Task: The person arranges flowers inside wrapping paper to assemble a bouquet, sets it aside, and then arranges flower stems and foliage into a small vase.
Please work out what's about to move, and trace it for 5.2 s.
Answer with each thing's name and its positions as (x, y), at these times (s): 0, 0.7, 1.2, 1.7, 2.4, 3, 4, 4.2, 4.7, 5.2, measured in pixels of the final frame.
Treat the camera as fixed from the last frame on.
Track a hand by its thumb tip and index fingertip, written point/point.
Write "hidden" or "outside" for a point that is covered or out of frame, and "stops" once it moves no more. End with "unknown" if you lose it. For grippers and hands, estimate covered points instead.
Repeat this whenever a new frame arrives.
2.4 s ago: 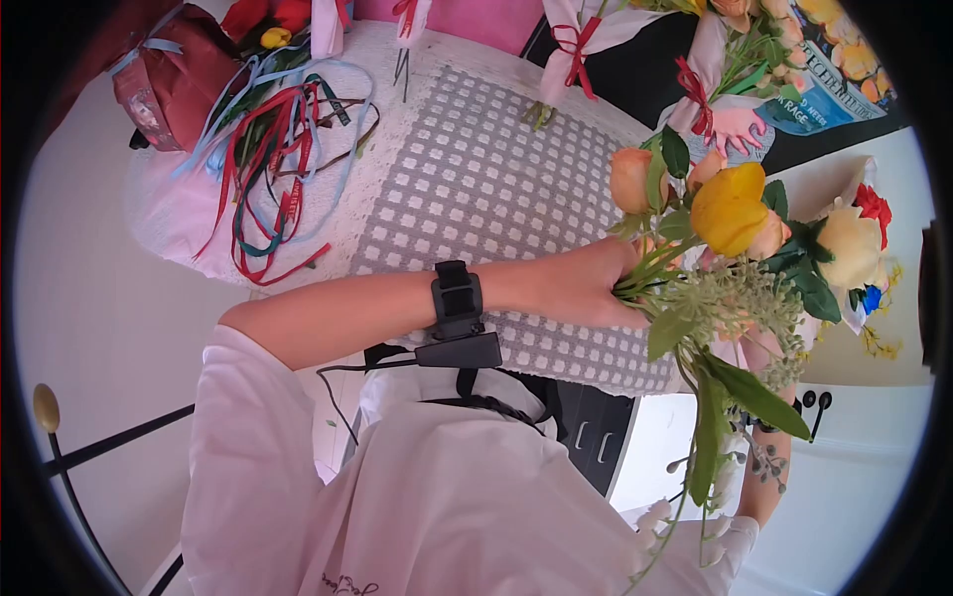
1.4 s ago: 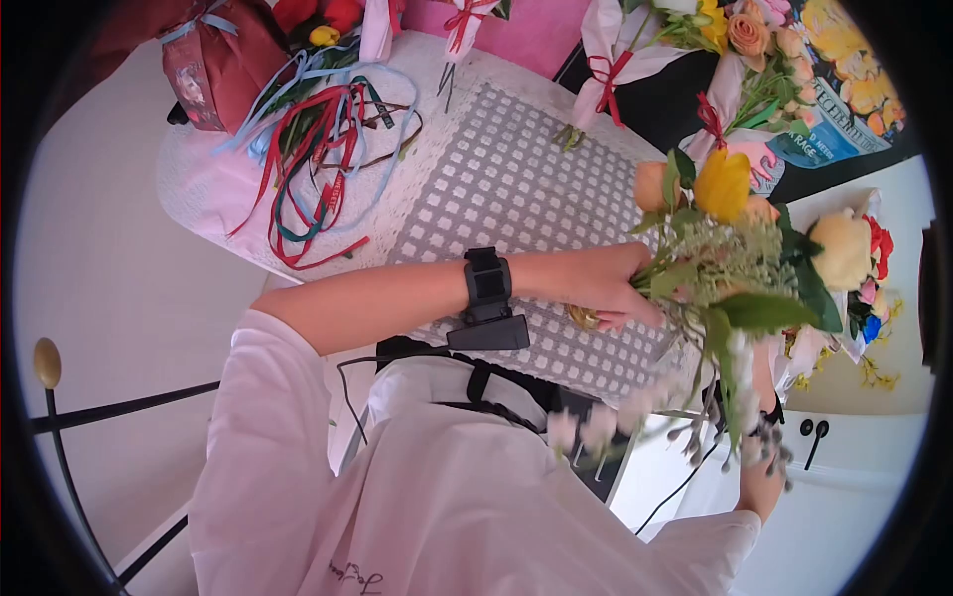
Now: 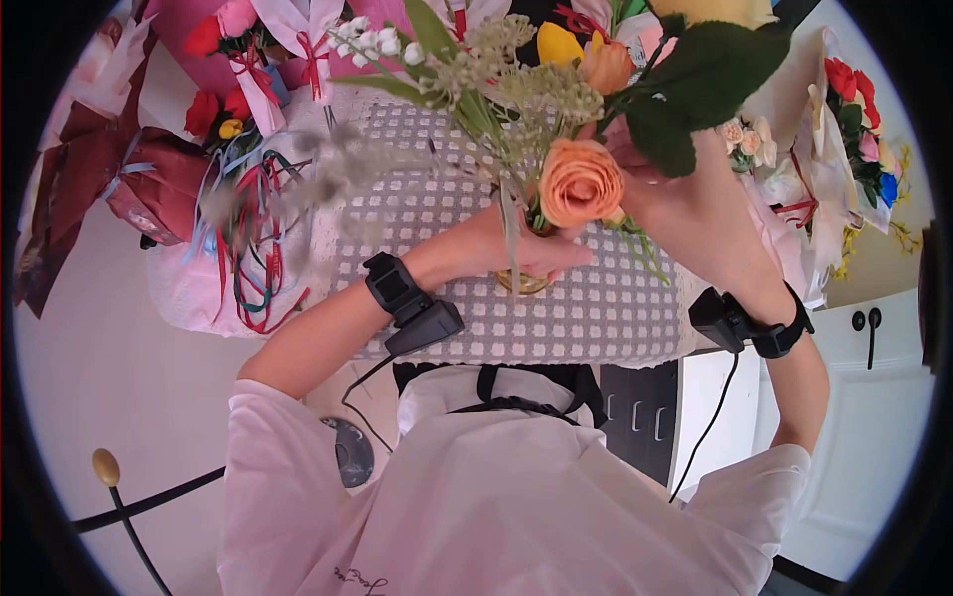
small vase of mixed flowers: (529, 186) (542, 189) (549, 199) (550, 206) (555, 207) (556, 210) (546, 224) (543, 215) (542, 194) (535, 173)
large cream rose stem: (707, 30) (688, 64) (715, 87) (694, 105) (728, 127) (728, 127) (688, 155) (683, 149) (676, 133) (651, 108)
left hand: (585, 257)/(569, 247) (551, 247)/(567, 228) (551, 270)/(562, 253) (540, 258)/(548, 242) (541, 259)/(555, 245) (530, 251)/(548, 239) (524, 271)/(538, 252) (525, 262)/(546, 238) (534, 245)/(558, 221) (546, 231)/(554, 223)
right hand: (602, 165)/(604, 160) (599, 217)/(600, 188) (626, 223)/(625, 189) (610, 239)/(613, 218) (630, 239)/(631, 203) (637, 244)/(633, 200) (627, 249)/(625, 188) (618, 249)/(613, 186) (607, 240)/(611, 179) (596, 223)/(599, 207)

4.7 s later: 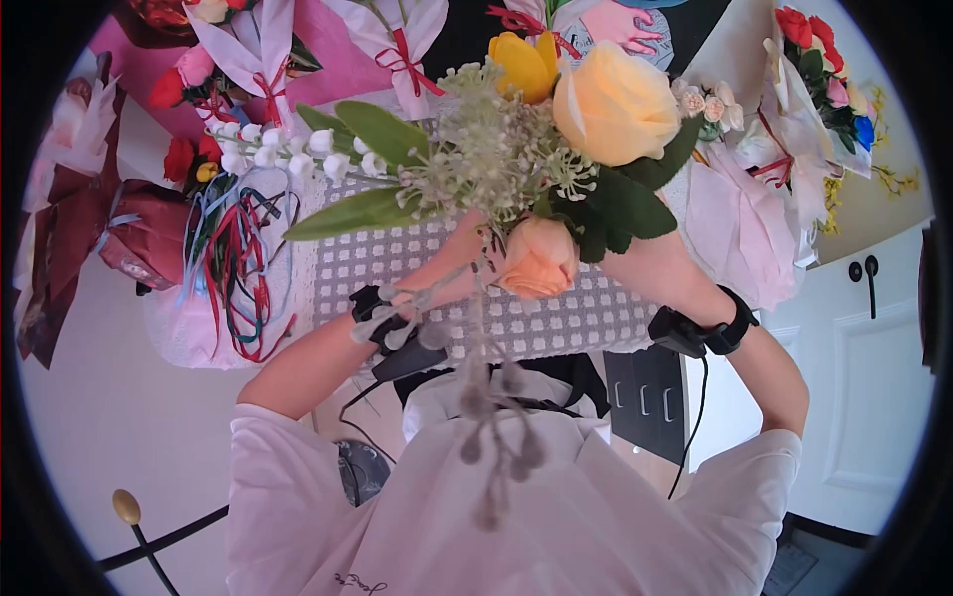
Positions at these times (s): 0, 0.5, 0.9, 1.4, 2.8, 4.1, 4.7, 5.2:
small vase of mixed flowers: (506, 194) (496, 174) (518, 189) (560, 182) (549, 201) (537, 191) (522, 180) (528, 156)
large cream rose stem: (615, 110) (586, 90) (598, 87) (626, 84) (638, 92) (581, 74) (564, 66) (520, 17)
left hand: (505, 244)/(527, 218) (514, 229)/(523, 220) (503, 241)/(509, 241) (549, 214)/(549, 206) (563, 231)/(557, 202) (556, 226)/(554, 217) (554, 223)/(551, 226) (564, 191)/(543, 208)
right hand: (563, 228)/(556, 168) (548, 213)/(549, 197) (570, 221)/(566, 176) (694, 222)/(648, 183) (749, 79)/(708, 70) (612, 108)/(593, 72) (776, 126)/(761, 110) (626, 256)/(640, 247)

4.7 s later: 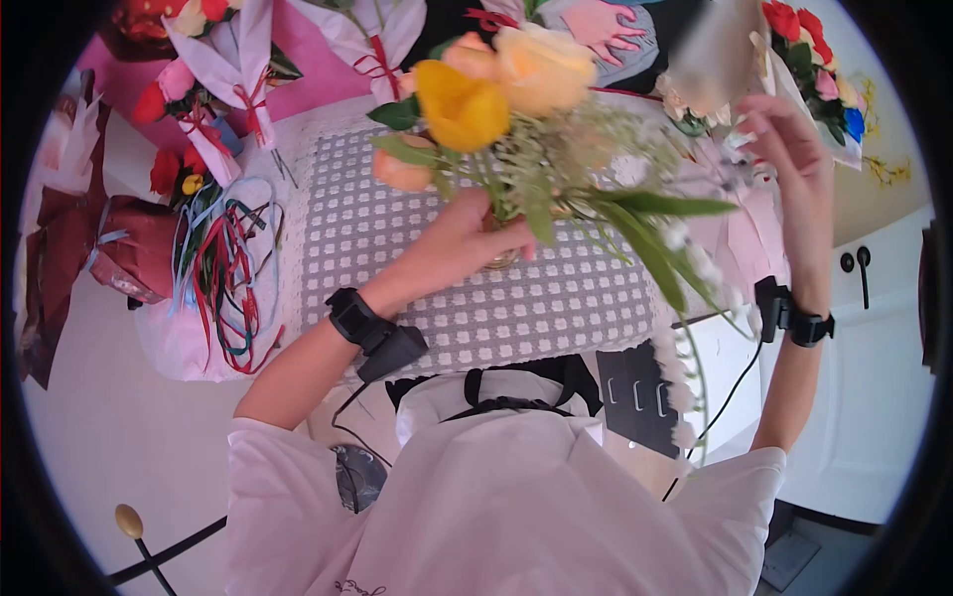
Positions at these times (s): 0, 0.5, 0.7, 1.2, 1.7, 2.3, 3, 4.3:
small vase of mixed flowers: (503, 186) (508, 162) (522, 162) (512, 166) (518, 174) (516, 178) (530, 173) (521, 167)
large cream rose stem: (543, 69) (497, 20) (532, 25) (533, 33) (538, 37) (521, 33) (560, 34) (544, 31)
peach rose sprig with two blooms: hidden (588, 206) (602, 216) (639, 161) (653, 175) (652, 170) (618, 182) (554, 179)
left hand: (536, 229)/(534, 231) (545, 197)/(525, 214) (557, 207)/(538, 214) (537, 213)/(540, 210) (536, 216)/(541, 212) (538, 218)/(544, 215) (543, 231)/(534, 219) (535, 229)/(530, 204)
right hand: (764, 125)/(748, 109) (611, 258)/(625, 248) (644, 252)/(653, 254) (635, 230)/(628, 225) (577, 198)/(574, 182) (565, 208)/(572, 188) (549, 205)/(550, 196) (523, 210)/(534, 193)

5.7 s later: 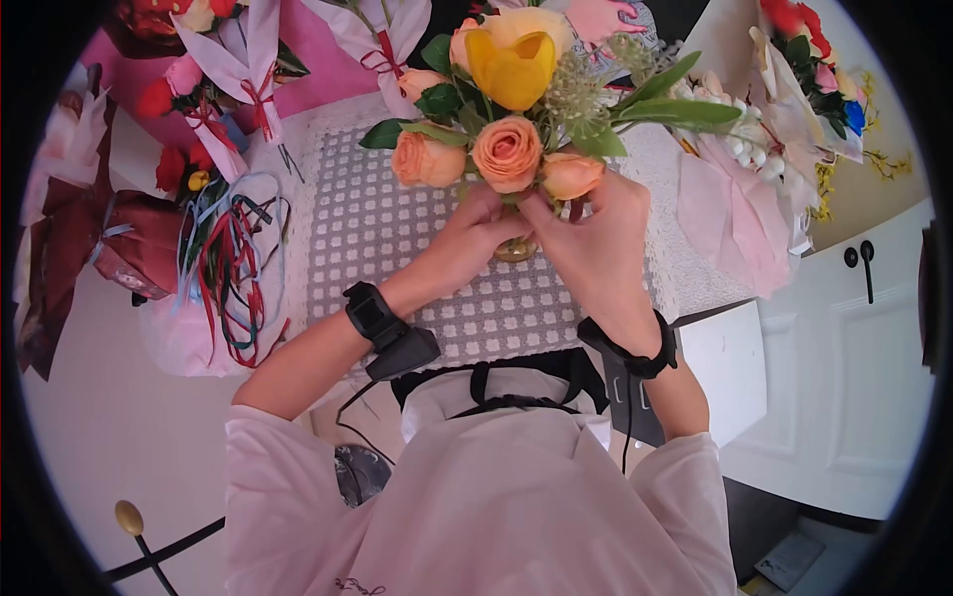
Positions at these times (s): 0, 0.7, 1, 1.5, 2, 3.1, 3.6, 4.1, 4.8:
small vase of mixed flowers: (521, 156) (510, 160) (654, 135) (650, 64) (625, 59) (629, 65) (626, 67) stops
large cream rose stem: (533, 30) (522, 31) (686, 12) outside outside outside outside outside (625, 4)
peach rose sprig with two blooms: (533, 164) (483, 156) (662, 148) (670, 66) (642, 56) (636, 66) (627, 65) (628, 70) (624, 79)
left hand: (532, 222)/(545, 210) (545, 215)/(533, 225) (672, 201)/(659, 200) (665, 101)/(659, 103) (639, 86)/(632, 93) (641, 96)/(627, 105) (641, 97)/(634, 101) (644, 101)/(635, 106) (639, 104)/(633, 94)
right hand: (524, 196)/(548, 181) (586, 248)/(597, 253) (619, 247)/(627, 250) (627, 246)/(628, 249) (630, 245)/(630, 248) (691, 56)/(686, 53) (702, 62)/(694, 55) (680, 74)/(694, 59) (678, 76)/(681, 72)

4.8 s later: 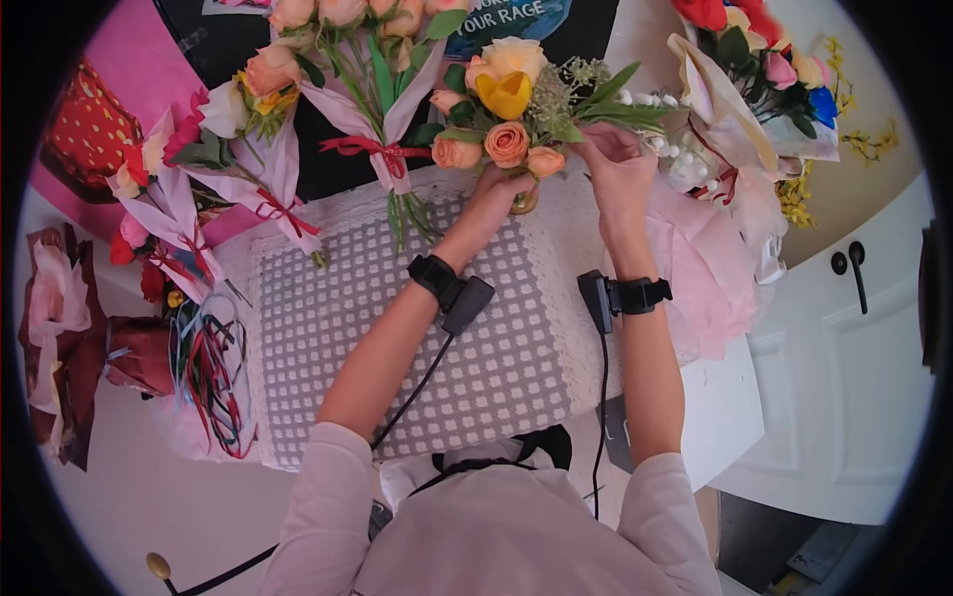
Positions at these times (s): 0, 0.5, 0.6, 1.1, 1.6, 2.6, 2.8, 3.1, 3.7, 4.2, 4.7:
small vase of mixed flowers: (518, 142) (517, 143) (519, 143) (525, 137) (540, 134) (536, 130) (532, 129) (533, 129) stops
large cream rose stem: (509, 58) (510, 57) (511, 56) (507, 53) (524, 54) (525, 49) (521, 48) (525, 46) (534, 48) stops
peach rose sprig with two blooms: (521, 150) (520, 150) (522, 149) (529, 147) (546, 148) (544, 141) stops
right hand: (575, 135)/(581, 127) (568, 146)/(574, 129) (569, 143)/(578, 124) (562, 142)/(574, 138) (573, 143)/(589, 131) (567, 142)/(576, 136) (571, 141)/(577, 134) (571, 137)/(584, 117) (589, 128)/(616, 94) (585, 133)/(645, 100) (594, 136)/(642, 110)

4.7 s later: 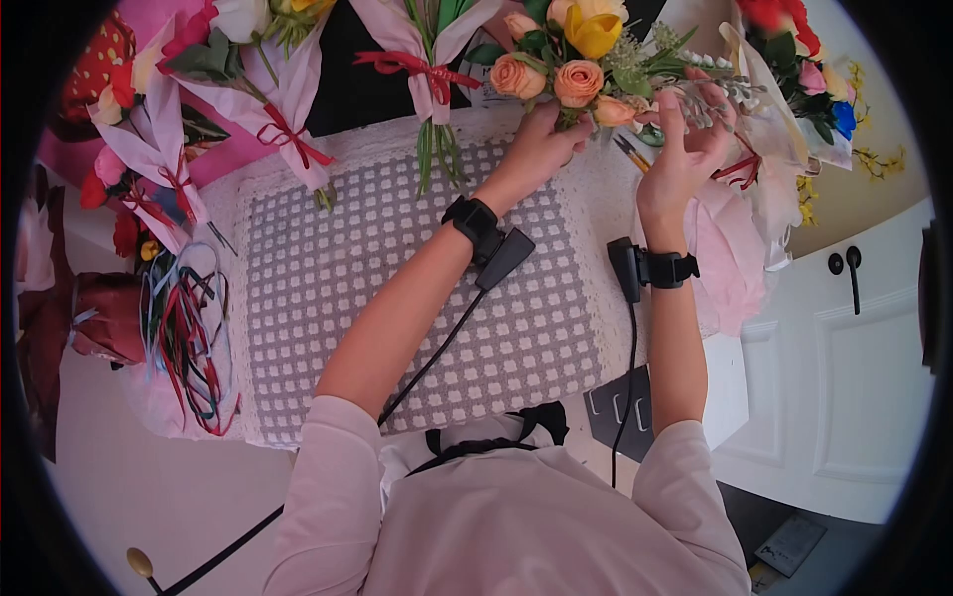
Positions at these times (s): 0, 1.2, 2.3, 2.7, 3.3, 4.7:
right hand: (663, 94)/(708, 81) (671, 92)/(679, 87) (698, 95)/(708, 90) (696, 96)/(705, 83) (697, 96)/(702, 92) (652, 95)/(661, 85)

